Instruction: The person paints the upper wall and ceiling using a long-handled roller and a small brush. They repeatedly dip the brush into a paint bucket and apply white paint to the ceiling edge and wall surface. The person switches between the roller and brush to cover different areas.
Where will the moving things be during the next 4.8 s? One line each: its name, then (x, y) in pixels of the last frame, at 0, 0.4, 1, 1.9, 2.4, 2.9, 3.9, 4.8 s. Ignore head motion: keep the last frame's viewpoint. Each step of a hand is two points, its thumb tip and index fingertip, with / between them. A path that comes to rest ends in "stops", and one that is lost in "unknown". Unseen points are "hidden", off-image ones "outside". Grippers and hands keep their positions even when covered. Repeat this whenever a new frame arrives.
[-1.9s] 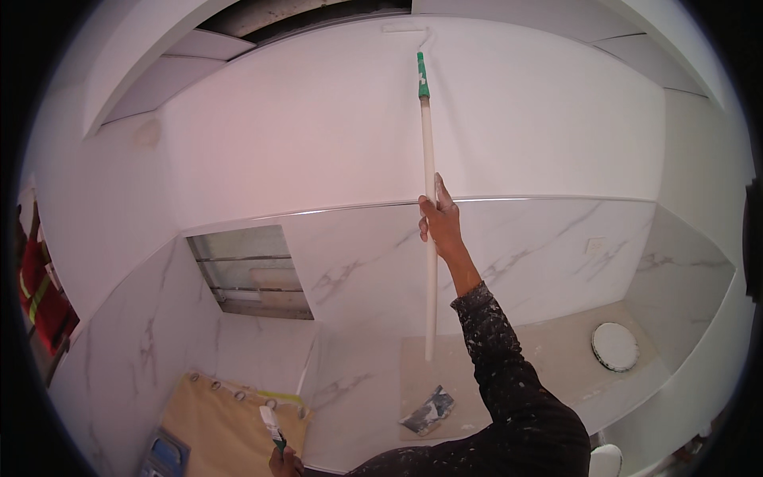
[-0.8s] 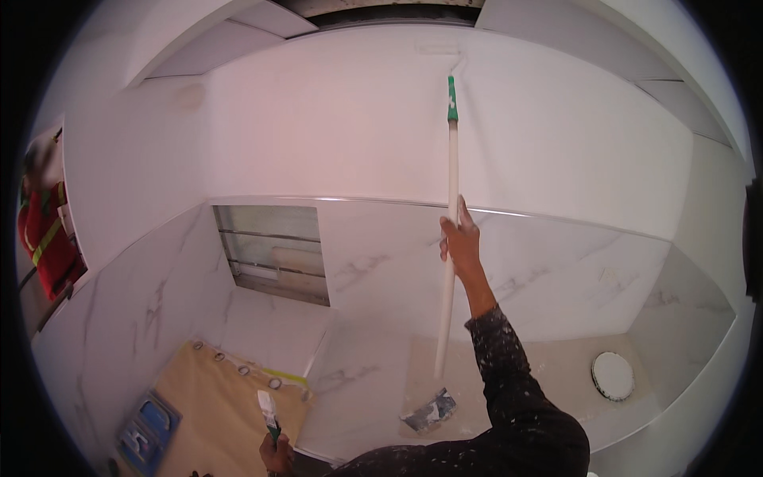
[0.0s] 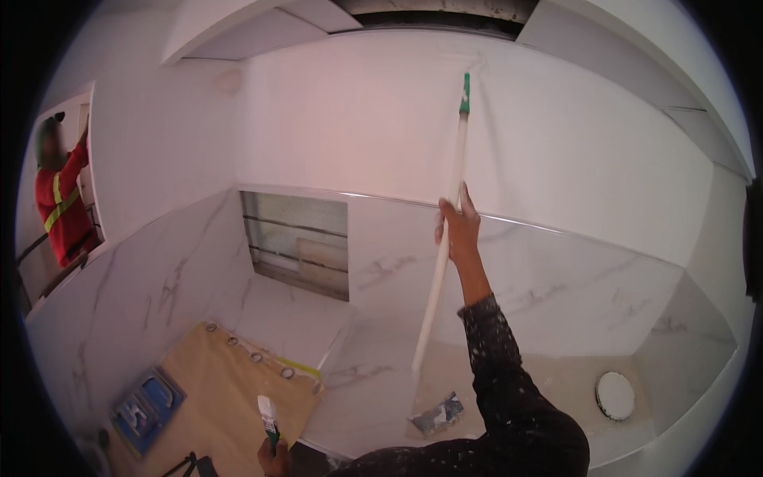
long-handled paint roller with green grip: (459, 165) (447, 156) (424, 162) (393, 169) (363, 147) (343, 160) (313, 164) (294, 167)
small green-handled paintbrush: (271, 427) (270, 428) (275, 445) (250, 435) stops
left hand: (280, 437)/(284, 443) (280, 441)/(281, 445) (285, 454)/(284, 455) (255, 438)/(252, 446) stops
right hand: (441, 208)/(458, 189) (429, 205)/(447, 183) (404, 202)/(421, 178) (377, 199)/(396, 175) (344, 189)/(367, 166) (325, 193)/(348, 172) (297, 195)/(317, 175) (272, 192)/(287, 179)

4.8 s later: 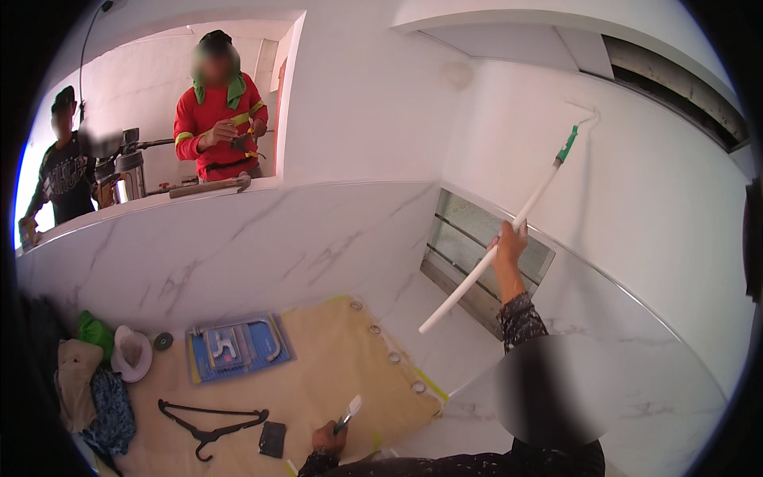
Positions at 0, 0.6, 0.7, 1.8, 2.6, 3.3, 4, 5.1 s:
long-handled paint roller with green grip: (533, 200) (541, 194) (541, 190) (566, 190) (580, 199) (581, 191) (587, 219) (584, 243)
right hand: (504, 215)/(520, 208) (516, 216)/(525, 207) (516, 213)/(525, 204) (539, 220)/(546, 208) (551, 229)/(557, 219) (553, 213)/(559, 206) (560, 246)/(565, 234) (556, 271)/(566, 260)

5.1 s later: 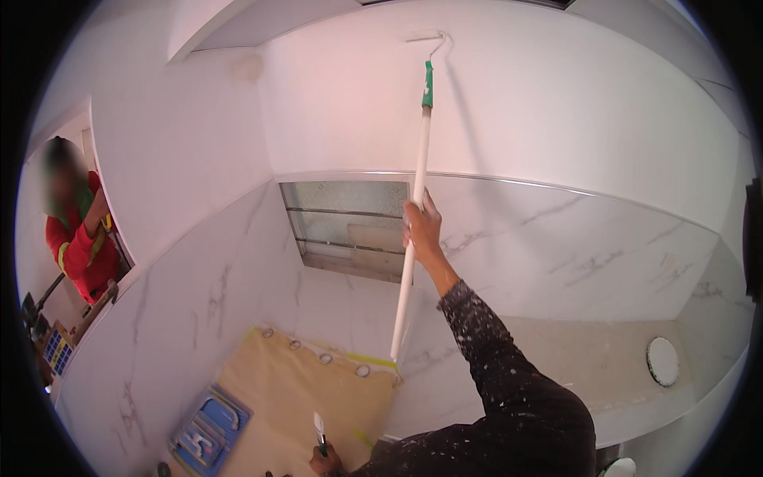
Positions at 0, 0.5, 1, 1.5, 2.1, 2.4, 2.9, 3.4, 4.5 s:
long-handled paint roller with green grip: (422, 159) (439, 117) (443, 150) (465, 144) (365, 300) (356, 324) (323, 424) outside outside
small green-handled paintbrush: (321, 436) (322, 438) (321, 436) (326, 436) (236, 405) (195, 339) (280, 407) outside outside
left hand: (329, 443)/(328, 447) (328, 444)/(329, 447) (328, 442)/(327, 446) (332, 444)/(331, 451) (236, 403)/(205, 388) (224, 329)/(191, 289) (291, 395)/(275, 373) outside/(204, 467) outside/(249, 470)
right hand: (406, 201)/(413, 184) (420, 156)/(424, 145) (430, 193)/(431, 179) (447, 189)/(456, 179) (386, 370)/(393, 366) (373, 393)/(379, 388) (357, 431)/(336, 383) (229, 437)/(203, 337) outside

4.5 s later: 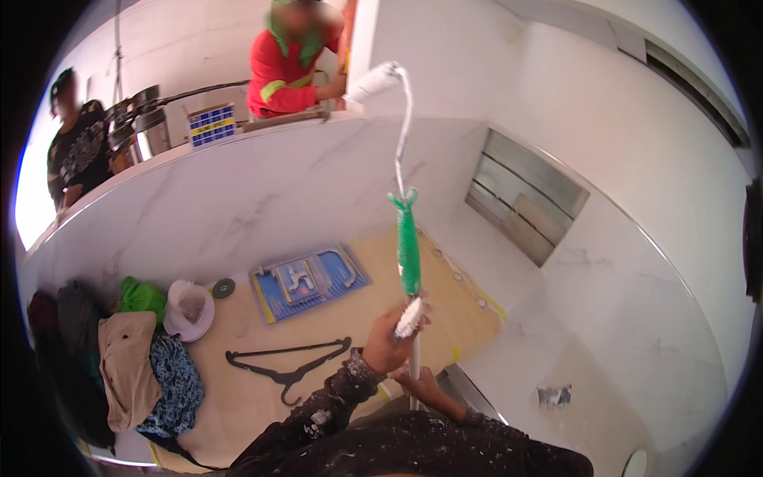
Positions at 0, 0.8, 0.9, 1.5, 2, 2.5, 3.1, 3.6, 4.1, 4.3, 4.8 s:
long-handled paint roller with green grip: (415, 352) (567, 266) (599, 245) (631, 195) (644, 172) (636, 156) (656, 189) (663, 194) (671, 193) (656, 229) (496, 298)
small green-handled paintbrush: (407, 324) (393, 340) (378, 347) (378, 344) (369, 345) (366, 345) (367, 347) (380, 343) (387, 342) (386, 350) (450, 342)
left hand: (420, 323)/(425, 309) (401, 342)/(407, 331) (385, 345)/(390, 338) (395, 349)/(393, 339) (386, 350)/(383, 338) (384, 350)/(379, 336) (383, 355)/(379, 345) (392, 346)/(392, 339) (400, 349)/(401, 338) (398, 356)/(397, 344) (462, 337)/(464, 320)
right hand: (394, 374)/(394, 380) (547, 303)/(562, 294) (586, 278)/(603, 270) (628, 213)/(638, 208) (639, 191)/(650, 187) (630, 177)/(641, 173) (650, 207)/(660, 204) (659, 212)/(667, 209) (667, 211)/(673, 205) (647, 246)/(656, 239) (477, 328)/(477, 337)

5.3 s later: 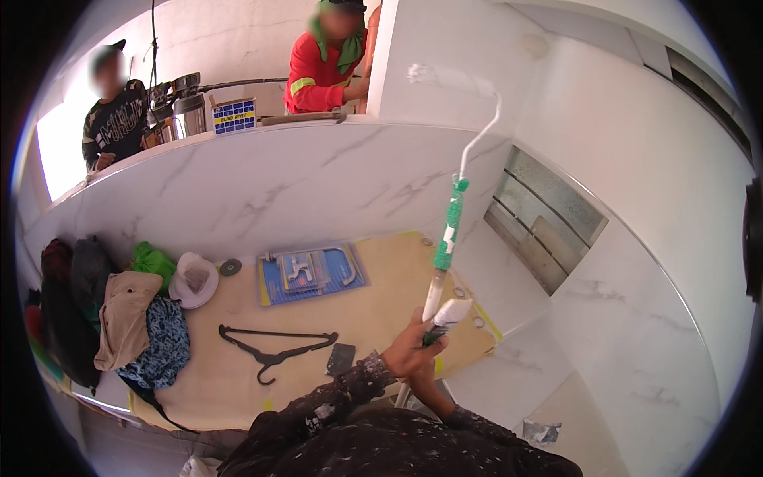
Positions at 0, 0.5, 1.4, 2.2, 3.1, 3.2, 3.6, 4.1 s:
long-handled paint roller with green grip: (426, 320) (452, 334) (511, 365) (539, 423) (572, 453) stops
small green-handled paintbrush: (438, 328) (460, 353) (560, 363) (565, 412) outside (592, 474) (513, 451) (497, 453)
left hand: (445, 342)/(451, 314) (454, 366)/(460, 320) (510, 391)/(501, 385) (477, 383)/(482, 370) (367, 433)/(368, 424) unknown
right hand: (401, 359)/(402, 354) (421, 369)/(435, 358) (537, 359)/(536, 354) (540, 409)/(545, 408) (580, 474)/(590, 471) (584, 467)/(587, 465) (507, 459)/(505, 455) (487, 471)/(483, 470)

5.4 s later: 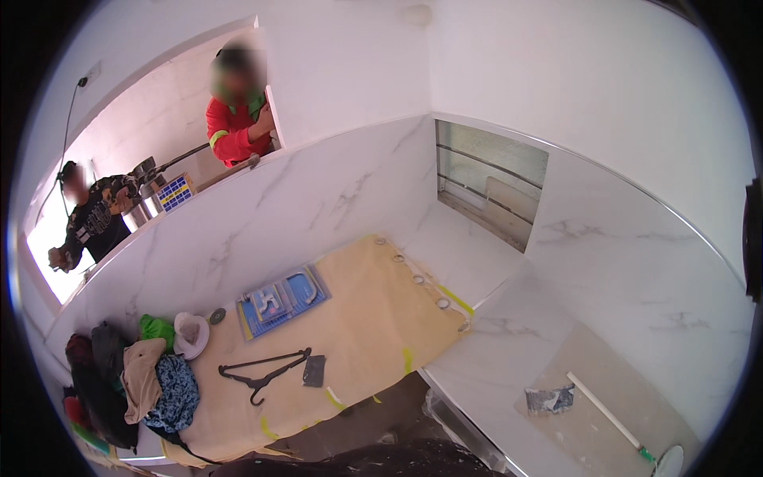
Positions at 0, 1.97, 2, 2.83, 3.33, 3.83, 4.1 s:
left hand: (374, 438)/(380, 427) (455, 461)/(464, 463) (461, 464)/(468, 465) outside outside outside outside
right hand: (484, 463)/(489, 460) outside outside outside outside outside unknown

